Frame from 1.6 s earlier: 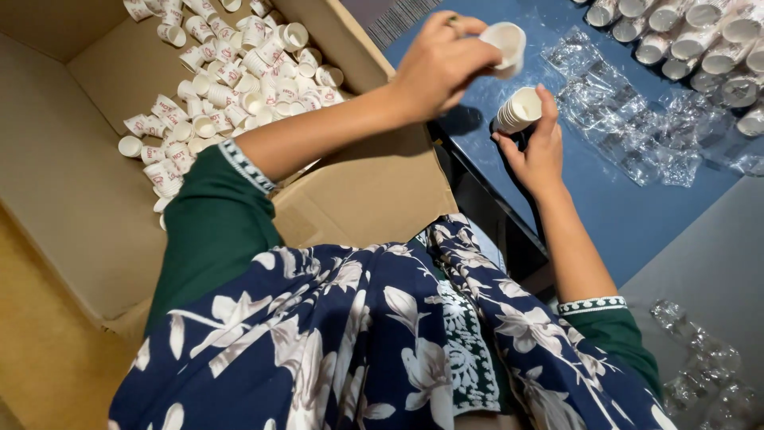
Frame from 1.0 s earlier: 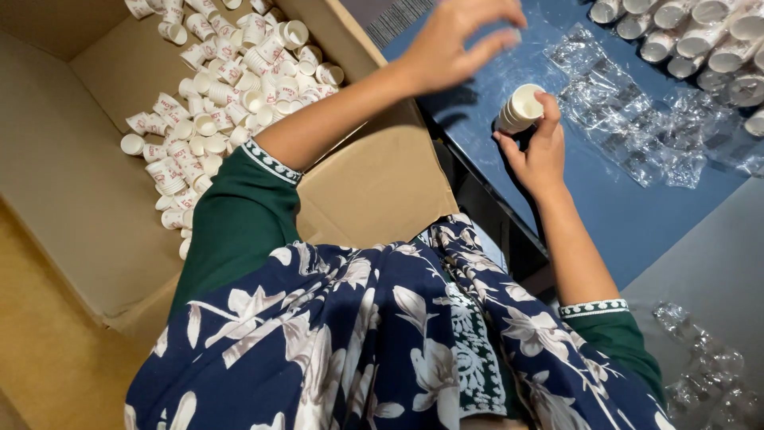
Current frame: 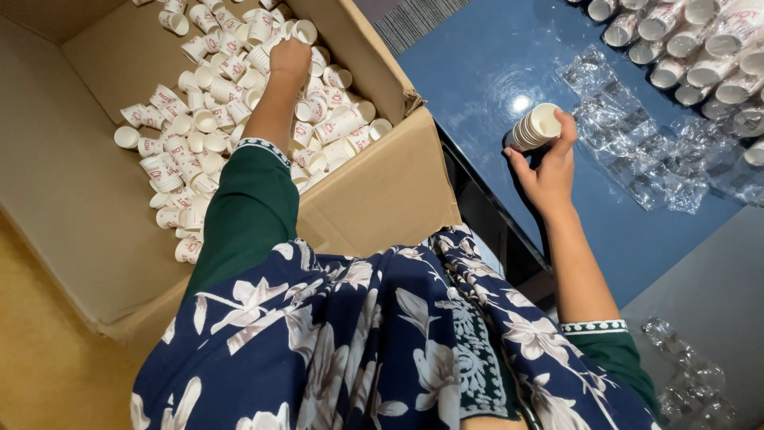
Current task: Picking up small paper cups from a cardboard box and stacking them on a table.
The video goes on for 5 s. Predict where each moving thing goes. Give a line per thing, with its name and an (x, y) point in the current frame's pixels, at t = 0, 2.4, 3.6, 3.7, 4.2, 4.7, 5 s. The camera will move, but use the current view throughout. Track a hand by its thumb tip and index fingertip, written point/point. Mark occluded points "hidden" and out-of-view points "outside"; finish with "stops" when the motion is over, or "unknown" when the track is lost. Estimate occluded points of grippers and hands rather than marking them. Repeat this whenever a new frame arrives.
small white paper cups: hidden hidden hidden hidden hidden outside (544, 111)
right hand: (508, 149)/(559, 111) (507, 147)/(558, 109) (509, 147)/(562, 106) (510, 147)/(563, 105) (509, 148)/(562, 106) (508, 145)/(562, 102) (508, 143)/(585, 105)

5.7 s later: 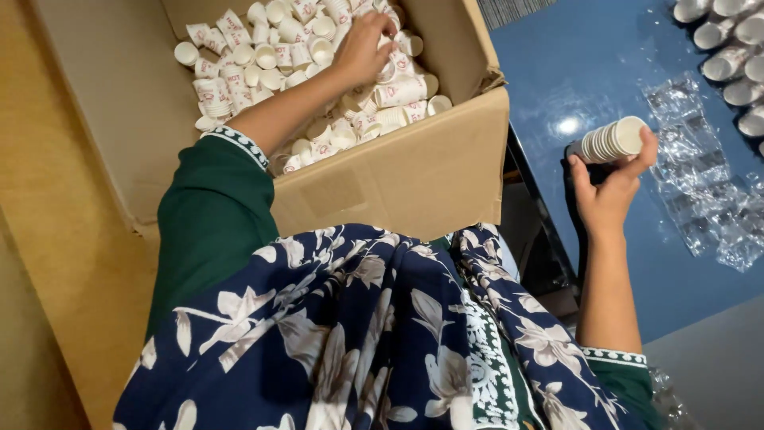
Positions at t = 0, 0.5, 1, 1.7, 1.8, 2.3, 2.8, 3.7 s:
stack of white paper cups: (611, 141) (610, 141) (611, 141) (604, 140) (607, 138) (600, 137) (596, 148) (622, 156)
small white paper cups: hidden hidden hidden (402, 51) (405, 51) (585, 55) (611, 134) hidden
left hand: (390, 30)/(388, 21) (406, 74)/(387, 59) (407, 44)/(402, 32) (403, 64)/(394, 47) (407, 63)/(396, 42) (554, 75)/(573, 62) (575, 157)/(601, 150) outside
right hand: (576, 159)/(646, 134) (574, 157)/(645, 134) (575, 159)/(648, 133) (571, 155)/(641, 131) (571, 154)/(641, 128) (564, 155)/(645, 125) (571, 157)/(649, 129) (588, 172)/(685, 154)

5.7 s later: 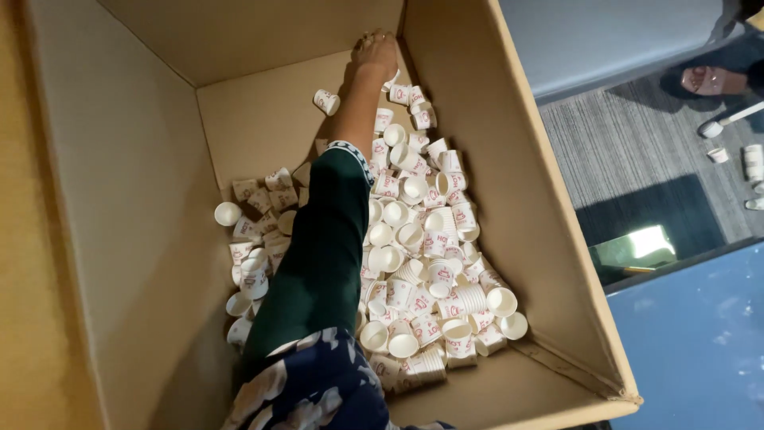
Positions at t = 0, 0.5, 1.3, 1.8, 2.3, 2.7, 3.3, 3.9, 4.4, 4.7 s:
small white paper cups: hidden hidden hidden (459, 296) (450, 262) (518, 332) outside outside hidden hidden
left hand: (388, 65)/(389, 37) (438, 118)/(436, 112) (429, 307)/(454, 274) (455, 292)/(467, 281) (440, 273)/(431, 272) (435, 275)/(435, 272) outside outside (525, 224)/(502, 230) (454, 272)/(457, 258)

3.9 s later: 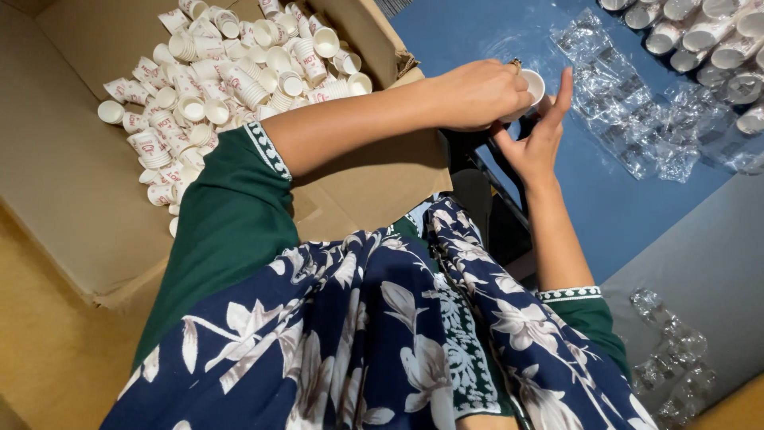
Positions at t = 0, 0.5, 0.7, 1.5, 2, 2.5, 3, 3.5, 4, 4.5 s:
stack of white paper cups: (516, 107) (514, 100) (515, 99) (512, 96) (509, 100) (505, 105) (506, 96) (504, 96) (505, 95) (498, 106)
small white paper cup: hidden hidden (322, 41) (324, 26) outside (530, 72) hidden hidden hidden hidden
small white paper cup: hidden hidden hidden hidden hidden hidden hidden (300, 27) (317, 34) (518, 84)
left hand: (498, 113)/(513, 100) outside (327, 66)/(325, 53) (326, 38)/(323, 38) outside (508, 89)/(521, 80) outside (292, 34)/(298, 28) (304, 19)/(312, 16) (493, 97)/(504, 92)
right hand: (495, 118)/(566, 69) (491, 121)/(543, 81) (491, 121)/(542, 81) (487, 121)/(540, 77) (485, 127)/(536, 82) (486, 121)/(561, 71) (482, 125)/(536, 78) (478, 125)/(534, 75) (480, 123)/(536, 74) (483, 122)/(551, 73)

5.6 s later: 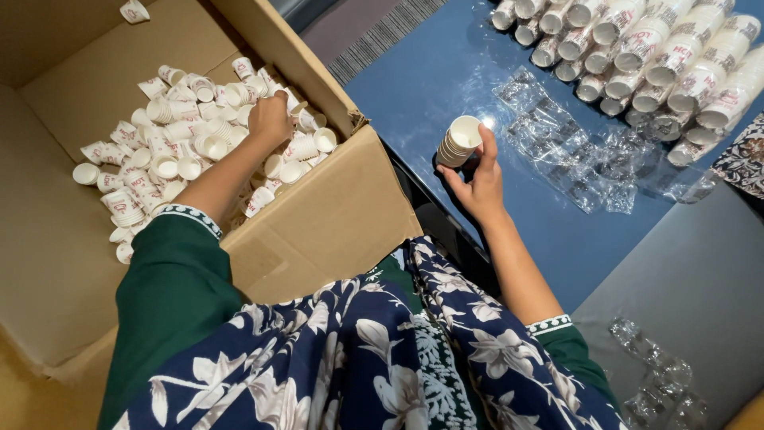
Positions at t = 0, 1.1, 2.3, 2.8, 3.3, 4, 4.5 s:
small white paper cups: (286, 102) (276, 96) (468, 132) hidden hidden hidden hidden
left hand: (294, 118)/(284, 103) (281, 103)/(269, 96) (447, 155)/(466, 144) (277, 22)/(242, 4) (283, 117)/(280, 86) (267, 108)/(266, 87) (281, 81)/(285, 79)
right hand: (441, 165)/(484, 124) (441, 165)/(486, 122) (443, 162)/(508, 130) (444, 158)/(494, 125) stops

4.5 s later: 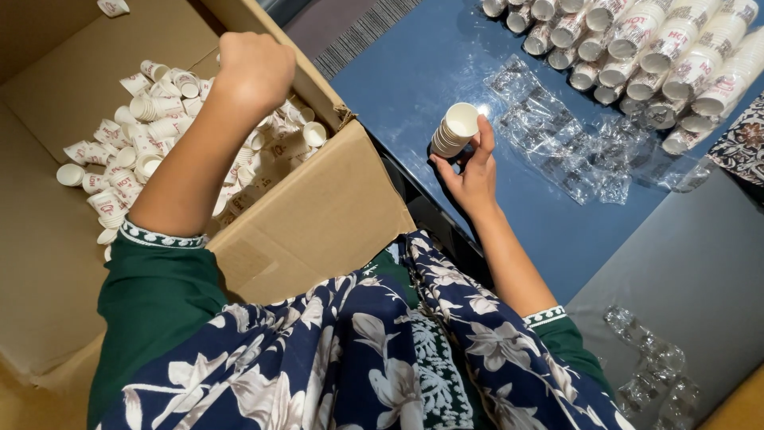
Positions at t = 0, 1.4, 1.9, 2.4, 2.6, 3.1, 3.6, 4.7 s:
left hand: (268, 79)/(272, 76) (265, 82)/(244, 62) (268, 118)/(261, 89) (268, 105)/(266, 84) (266, 102)/(266, 102) (262, 97)/(263, 100) (265, 67)/(267, 69) (413, 83)/(417, 66)

